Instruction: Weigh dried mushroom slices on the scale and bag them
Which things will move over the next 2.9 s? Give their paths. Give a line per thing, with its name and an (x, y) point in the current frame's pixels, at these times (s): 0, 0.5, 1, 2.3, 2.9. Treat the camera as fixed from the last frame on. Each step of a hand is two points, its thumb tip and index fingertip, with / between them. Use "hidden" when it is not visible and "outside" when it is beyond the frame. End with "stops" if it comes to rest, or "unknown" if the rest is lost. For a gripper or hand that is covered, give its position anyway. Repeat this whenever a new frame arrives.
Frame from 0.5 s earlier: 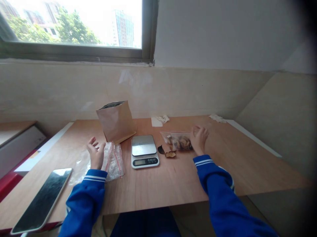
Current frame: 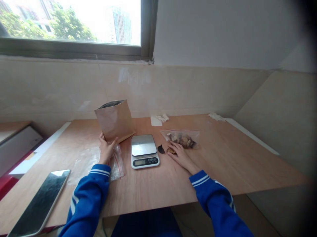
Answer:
bunch of tan dried mushroom slices: (171, 151) (176, 151) (173, 142) (146, 143) (146, 143)
dark dried mushroom slice: (161, 149) (161, 149) (161, 149) (160, 148) (151, 149)
left hand: (118, 139)/(104, 132) (113, 140)/(109, 138) stops
right hand: (169, 153)/(167, 146) (174, 146)/(172, 144) (172, 136)/(176, 131) (164, 147)/(159, 143) (167, 144)/(167, 138)

